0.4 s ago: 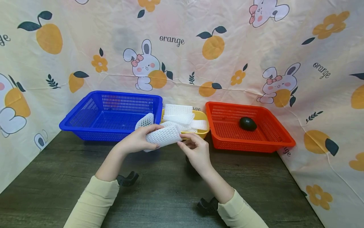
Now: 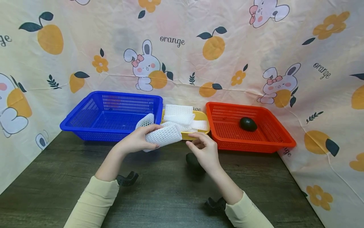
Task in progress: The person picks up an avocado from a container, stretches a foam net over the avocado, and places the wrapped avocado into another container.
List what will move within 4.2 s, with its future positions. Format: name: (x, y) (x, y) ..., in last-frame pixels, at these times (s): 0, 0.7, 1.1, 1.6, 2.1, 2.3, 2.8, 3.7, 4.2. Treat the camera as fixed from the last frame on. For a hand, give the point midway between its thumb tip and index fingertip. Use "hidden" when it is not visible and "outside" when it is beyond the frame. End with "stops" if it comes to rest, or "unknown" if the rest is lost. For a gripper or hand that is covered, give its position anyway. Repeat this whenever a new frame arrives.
white foam net sleeve: (162, 137) (162, 136) (161, 136) (162, 136) (162, 136) (163, 137) (163, 139) (165, 141) (167, 145)
dark green avocado: (194, 163) (194, 163) (194, 163) (197, 162) (196, 162) (196, 162) (197, 154) (198, 146) (196, 148)
left hand: (161, 138) (161, 138) (160, 138) (161, 138) (160, 138) (160, 139) (160, 140) (163, 142) (165, 144)
right hand: (187, 140) (195, 150) (194, 155) (195, 160) (195, 161) (195, 162) (195, 155) (198, 146) (196, 148)

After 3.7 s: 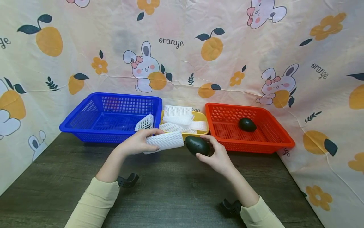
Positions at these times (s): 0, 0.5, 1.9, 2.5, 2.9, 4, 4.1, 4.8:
white foam net sleeve: (164, 141) (166, 145) (172, 151) (170, 148) (171, 149) (176, 148) (176, 148) (182, 150)
dark green avocado: (197, 146) (196, 149) (190, 153) (188, 149) (188, 150) (184, 149) stops
left hand: (162, 142) (165, 144) (175, 149) (174, 145) (175, 147) (179, 146) (179, 145) (183, 147)
right hand: (198, 146) (195, 149) (190, 154) stops

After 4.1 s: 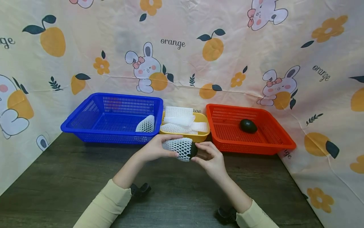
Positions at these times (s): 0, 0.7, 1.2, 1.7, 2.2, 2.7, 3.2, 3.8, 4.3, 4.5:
white foam net sleeve: (177, 149) (183, 151) (185, 154) (185, 153) (186, 149) (187, 148) (188, 147) stops
right hand: (193, 153) (193, 154) (193, 149) (192, 152) (196, 149) (199, 147) (201, 145) stops

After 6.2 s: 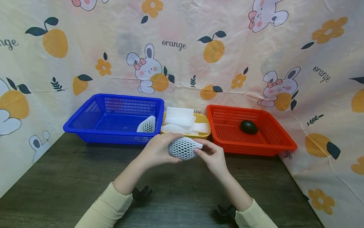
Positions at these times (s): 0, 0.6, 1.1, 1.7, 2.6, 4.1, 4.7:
white foam net sleeve: (184, 148) (184, 149) (181, 144) (169, 140) (151, 126) (129, 113) (127, 116)
dark green avocado: (183, 149) (183, 149) (179, 144) (167, 140) (149, 127) (128, 114) (127, 117)
left hand: (183, 149) (184, 150) (180, 145) (167, 140) (150, 128) (127, 112) (123, 114)
right hand: (194, 146) (194, 146) (204, 140) (218, 134) (219, 140) unknown

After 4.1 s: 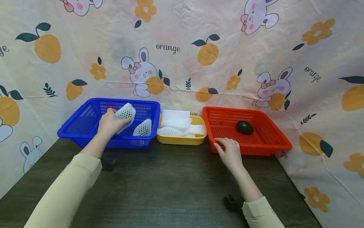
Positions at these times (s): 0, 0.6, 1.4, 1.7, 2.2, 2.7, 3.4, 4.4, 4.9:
white foam net sleeve: (125, 117) (123, 120) (127, 125) stops
dark green avocado: (123, 118) (122, 121) (126, 127) stops
left hand: (122, 116) (118, 118) (121, 124) (123, 126) stops

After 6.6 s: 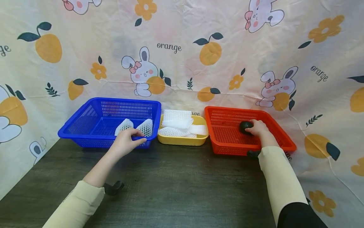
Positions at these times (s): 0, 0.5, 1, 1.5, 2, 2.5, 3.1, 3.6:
dark green avocado: (247, 127) (246, 128) (245, 129) (246, 129) (244, 131) (246, 135) (247, 133) (247, 127)
right hand: (247, 126) (245, 129) (246, 129) (244, 129) (242, 130) (243, 133) (244, 130) (244, 125)

